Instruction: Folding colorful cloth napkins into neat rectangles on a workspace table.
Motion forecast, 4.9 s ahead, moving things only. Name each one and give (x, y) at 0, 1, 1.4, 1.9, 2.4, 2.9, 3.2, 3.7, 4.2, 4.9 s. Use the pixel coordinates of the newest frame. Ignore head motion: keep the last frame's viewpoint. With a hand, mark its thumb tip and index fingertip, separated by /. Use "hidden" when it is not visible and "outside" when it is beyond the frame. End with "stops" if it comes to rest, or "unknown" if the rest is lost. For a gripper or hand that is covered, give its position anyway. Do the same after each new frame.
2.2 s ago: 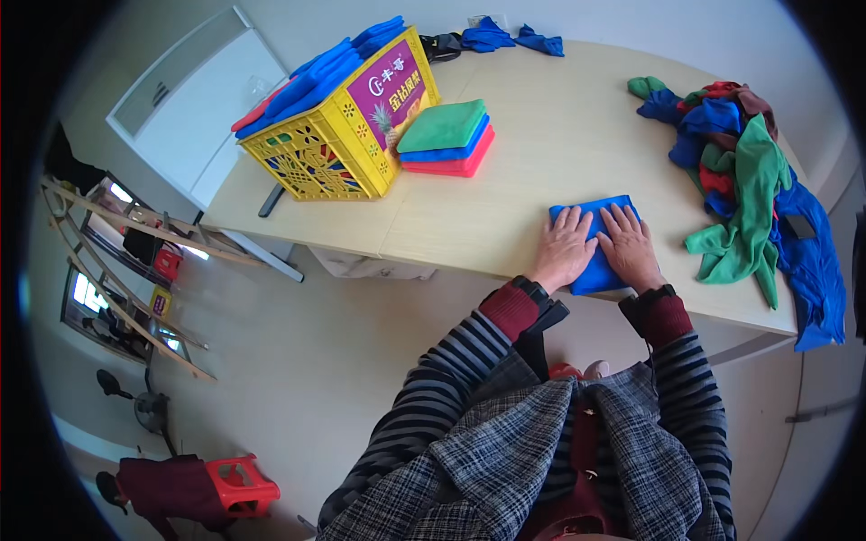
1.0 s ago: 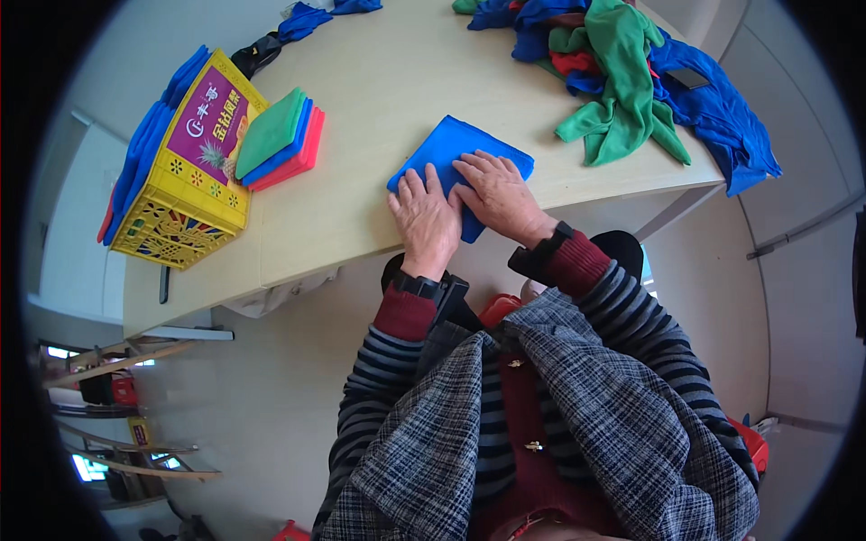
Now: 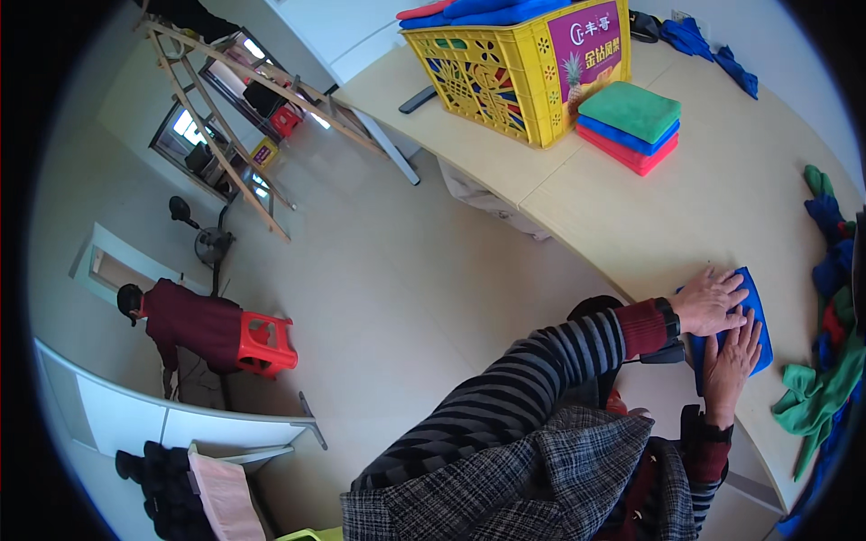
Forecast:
left hand: (742, 321)/(743, 290) (707, 296)/(708, 266) (689, 315)/(701, 290) (671, 334)/(680, 313) (731, 333)/(739, 295) (727, 314)/(728, 270) (722, 306)/(722, 264) (734, 322)/(737, 282) (723, 303)/(722, 261) (708, 304)/(710, 269)
right hand: (715, 332)/(743, 308) (732, 340)/(754, 318) (740, 347)/(761, 325) (733, 322)/(753, 300) (722, 327)/(749, 308) (723, 327)/(750, 312) (727, 341)/(748, 323) (728, 313)/(750, 294) (729, 316)/(755, 302) (734, 346)/(762, 333)

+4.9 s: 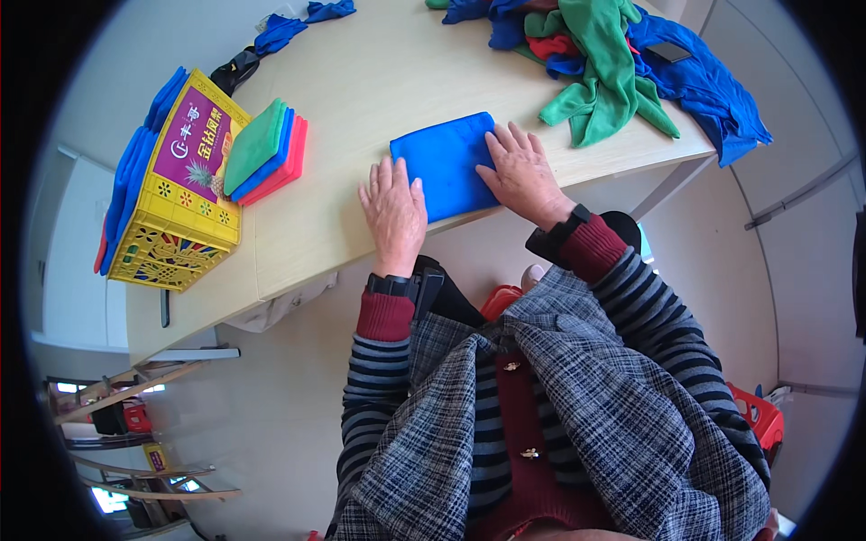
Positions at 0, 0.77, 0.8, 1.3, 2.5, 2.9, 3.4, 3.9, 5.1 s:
left hand: (420, 178)/(397, 159) (471, 178)/(447, 153) (471, 176)/(447, 153) unknown
right hand: (477, 168)/(488, 131) (481, 168)/(467, 137) (483, 167)/(469, 136) (472, 162)/(459, 134) (488, 186)/(487, 151) (446, 179)/(448, 143) (443, 182)/(453, 145) (410, 204)/(416, 161) (476, 154)/(482, 125)

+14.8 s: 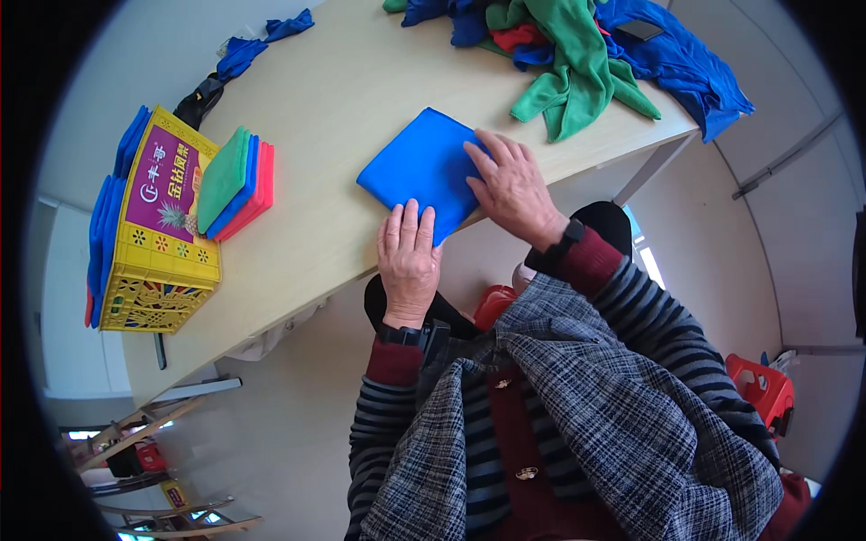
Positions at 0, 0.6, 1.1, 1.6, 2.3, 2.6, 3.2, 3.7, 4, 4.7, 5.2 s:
folded blue cloth napkin: (425, 173) (425, 180) (430, 179) (433, 183) (433, 177) (433, 175) (433, 180) (414, 226) (335, 263) (222, 165) (218, 173)
left hand: (435, 240)/(430, 206) (474, 238)/(471, 209) (434, 170)/(417, 144) (436, 170)/(407, 143) (419, 187)/(396, 162) (418, 190)/(399, 164) (407, 227)/(387, 206) (400, 251)/(410, 238) (292, 270)/(297, 252) (201, 184)/(209, 182) (258, 203)/(267, 206)
right hand: (469, 179)/(468, 142) (447, 172)/(447, 145) (428, 185)/(435, 142) (444, 157)/(455, 120) (414, 186)/(423, 143) (418, 189)/(425, 147) (431, 159)/(435, 120) (411, 216)/(412, 173) (433, 197)/(432, 161) (446, 193)/(447, 157) (456, 184)/(452, 165)

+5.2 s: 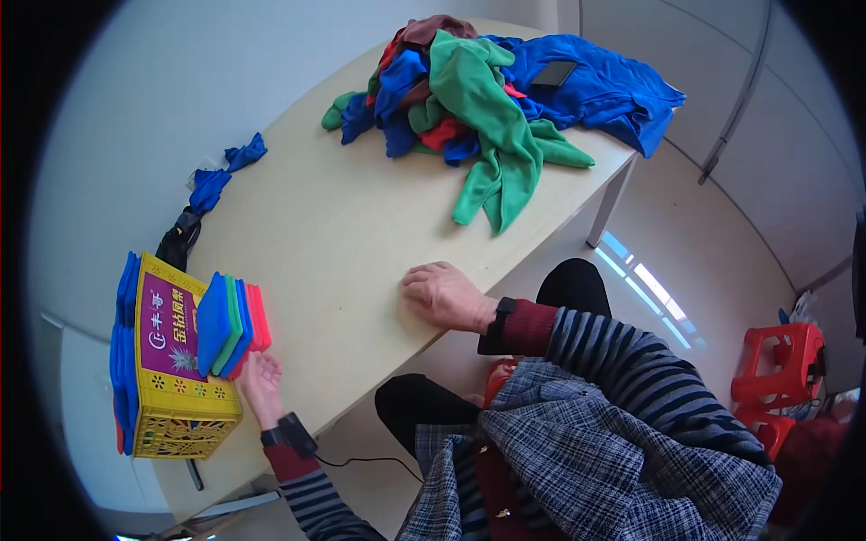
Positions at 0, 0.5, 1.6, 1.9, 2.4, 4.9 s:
green cloth napkin: (490, 124) (473, 121) (386, 301) (381, 304) (374, 299) (337, 325)
left hand: (250, 355)/(259, 355) (335, 373)/(335, 377) (341, 361)/(335, 353) (364, 369)/(349, 359) (328, 357)/(325, 346) (203, 433)/(202, 422)
right hand: (412, 306)/(404, 289) (470, 78)/(475, 71) (372, 235)/(370, 226) (354, 247)/(351, 229) (338, 249)/(331, 241) (407, 43)/(388, 38)

